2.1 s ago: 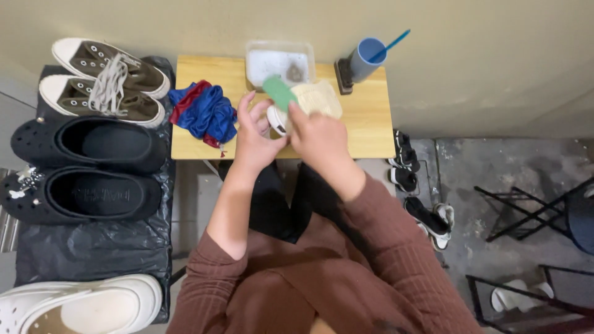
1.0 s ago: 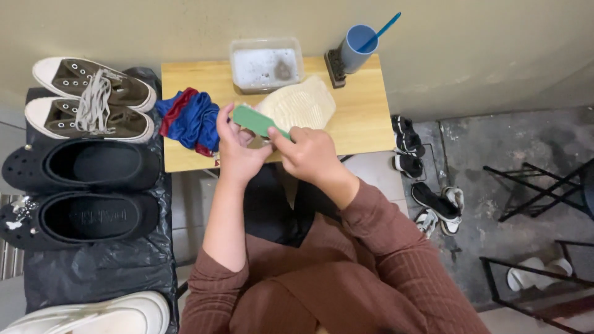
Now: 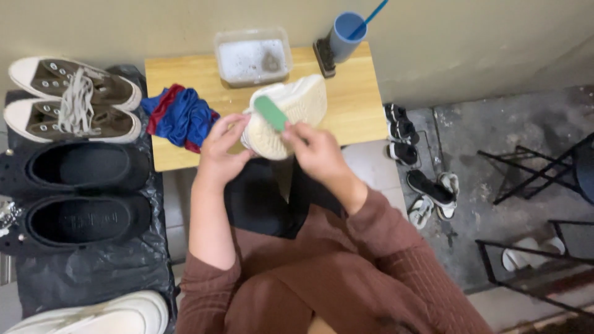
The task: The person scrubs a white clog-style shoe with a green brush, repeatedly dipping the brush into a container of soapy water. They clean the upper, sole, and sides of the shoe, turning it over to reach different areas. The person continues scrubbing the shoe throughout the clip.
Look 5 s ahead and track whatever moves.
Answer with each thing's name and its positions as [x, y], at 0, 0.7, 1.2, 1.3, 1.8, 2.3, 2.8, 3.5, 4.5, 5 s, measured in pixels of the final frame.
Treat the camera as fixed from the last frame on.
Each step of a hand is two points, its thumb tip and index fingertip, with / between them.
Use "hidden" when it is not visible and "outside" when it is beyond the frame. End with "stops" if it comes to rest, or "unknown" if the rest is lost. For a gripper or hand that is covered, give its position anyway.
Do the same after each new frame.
white clog-style shoe: [287, 111] [275, 112] [266, 111] [265, 110] [262, 108] [262, 114] [260, 111] [264, 109] [264, 114] [269, 115]
green scrub brush: [273, 115] [291, 99] [266, 120] [306, 89] [325, 96] [282, 117] [304, 88] [284, 109] [327, 99] [289, 109]
left hand: [256, 146]/[250, 120] [251, 144]/[228, 111] [229, 124]/[206, 108] [227, 123]/[206, 107] [247, 114]/[206, 96] [243, 118]/[207, 93] [244, 120]/[207, 93] [249, 117]/[211, 90] [247, 124]/[211, 98] [255, 130]/[220, 101]
right hand: [284, 136]/[285, 135] [297, 118]/[297, 122] [277, 137]/[278, 130] [311, 107]/[310, 106] [324, 111]/[323, 112] [291, 134]/[292, 125] [308, 105]/[306, 111] [288, 129]/[288, 124] [325, 115]/[324, 115] [292, 136]/[292, 126]

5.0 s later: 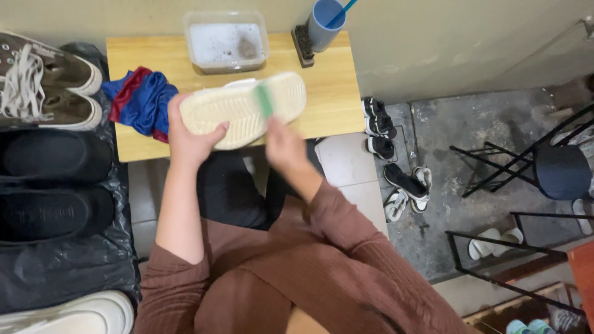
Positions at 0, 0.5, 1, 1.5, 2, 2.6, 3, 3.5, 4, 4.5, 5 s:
white clog-style shoe: [243, 109] [246, 106] [244, 104] [244, 105] [246, 103] [245, 104] [245, 102] [244, 103] [245, 101] stops
green scrub brush: [265, 103] [260, 99] [302, 78] [277, 84] [265, 93] [288, 91] [277, 98] [272, 101] [301, 79] [279, 85] [253, 95]
left hand: [228, 125]/[189, 92] [230, 127]/[193, 92] [230, 122]/[190, 87] [229, 118]/[191, 83] [229, 112]/[188, 80] [222, 104]/[187, 82] [225, 101]/[189, 79] [228, 104]/[188, 80] stops
right hand: [268, 131]/[269, 120] [268, 125]/[268, 115] [301, 96]/[302, 95] [278, 107]/[277, 105] [275, 117]/[272, 105] [289, 116]/[287, 107] [278, 123]/[278, 116] [279, 125]/[278, 115] [301, 96]/[301, 97] [277, 109]/[277, 106] [257, 121]/[256, 115]

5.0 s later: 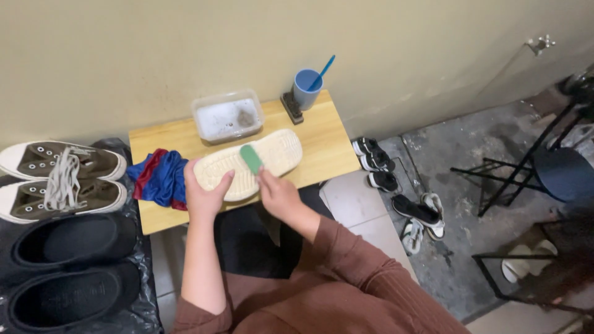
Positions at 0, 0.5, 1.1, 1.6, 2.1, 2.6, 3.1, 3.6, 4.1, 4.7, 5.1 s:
green scrub brush: [252, 161] [260, 157] [273, 142] [256, 157] [260, 175] [271, 162] [297, 145] [305, 134] [306, 137] [289, 142] [299, 132]
left hand: [234, 171]/[197, 156] [234, 176]/[198, 160] [250, 204]/[207, 156] [249, 203]/[207, 157] [249, 205]/[208, 160] [248, 207]/[209, 163] [247, 205]/[206, 161] [246, 203]/[208, 161] [245, 205]/[206, 161] [242, 204]/[204, 160] [241, 201]/[204, 158]
right hand: [258, 182]/[257, 176] [272, 175]/[270, 168] [275, 160]/[276, 157] [262, 180]/[261, 174] [267, 196]/[265, 183] [280, 182]/[278, 172] [295, 161]/[295, 159] [310, 145]/[310, 145] [314, 147]/[312, 147] [290, 158]/[290, 155] [302, 145]/[301, 142]

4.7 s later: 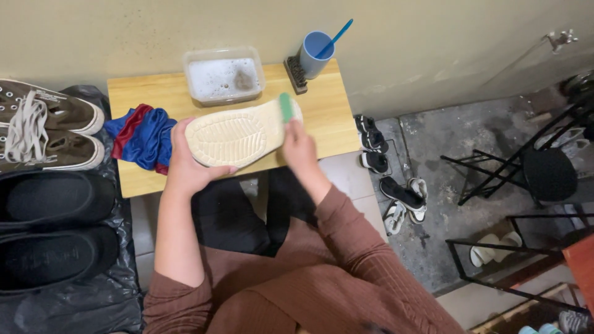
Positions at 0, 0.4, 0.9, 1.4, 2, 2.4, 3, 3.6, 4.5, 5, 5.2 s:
green scrub brush: [287, 109] [299, 100] [295, 104] [282, 108] [259, 115] [308, 111] [282, 114] [268, 127] [286, 114] [292, 110] [263, 131]
right hand: [287, 128]/[286, 124] [300, 114]/[299, 111] [296, 120]/[295, 118] [281, 127]/[282, 122] [265, 136]/[265, 128] [312, 122]/[311, 123] [283, 132]/[282, 129] [274, 148]/[274, 137] [287, 133]/[288, 125] [292, 127]/[291, 123] [269, 152]/[268, 142]

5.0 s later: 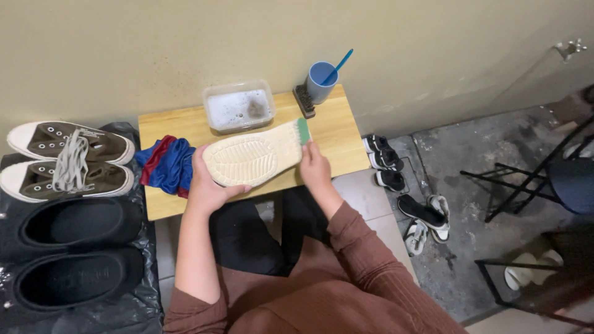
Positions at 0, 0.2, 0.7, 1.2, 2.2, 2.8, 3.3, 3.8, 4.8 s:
green scrub brush: [303, 133] [278, 153] [296, 142] [307, 141] [300, 128] [251, 151] [253, 152] [264, 142] [296, 130]
right hand: [304, 149]/[304, 144] [283, 173]/[282, 163] [301, 162]/[300, 152] [306, 158]/[308, 152] [301, 143]/[301, 141] [259, 172]/[257, 162] [261, 171]/[260, 165] [272, 159]/[271, 154] [298, 147]/[298, 144]

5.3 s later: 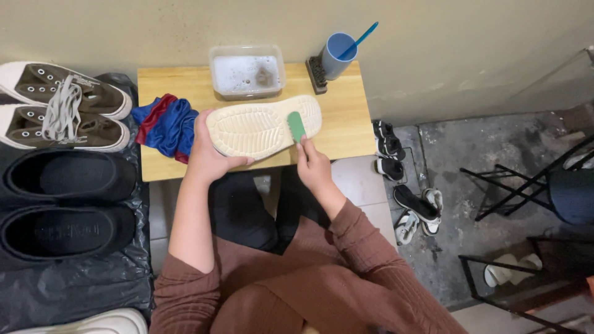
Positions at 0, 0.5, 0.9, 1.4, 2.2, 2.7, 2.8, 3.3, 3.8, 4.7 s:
green scrub brush: [297, 128] [300, 126] [294, 133] [313, 113] [304, 103] [293, 113] [293, 114] [299, 112] [283, 118] [318, 106]
right hand: [298, 147]/[299, 142] [303, 145]/[303, 140] [298, 151]/[297, 147] [312, 129]/[311, 126] [303, 122]/[303, 118] [291, 131]/[291, 131] [293, 132]/[294, 130] [297, 130]/[296, 129] [283, 138]/[284, 135] [317, 124]/[316, 118]

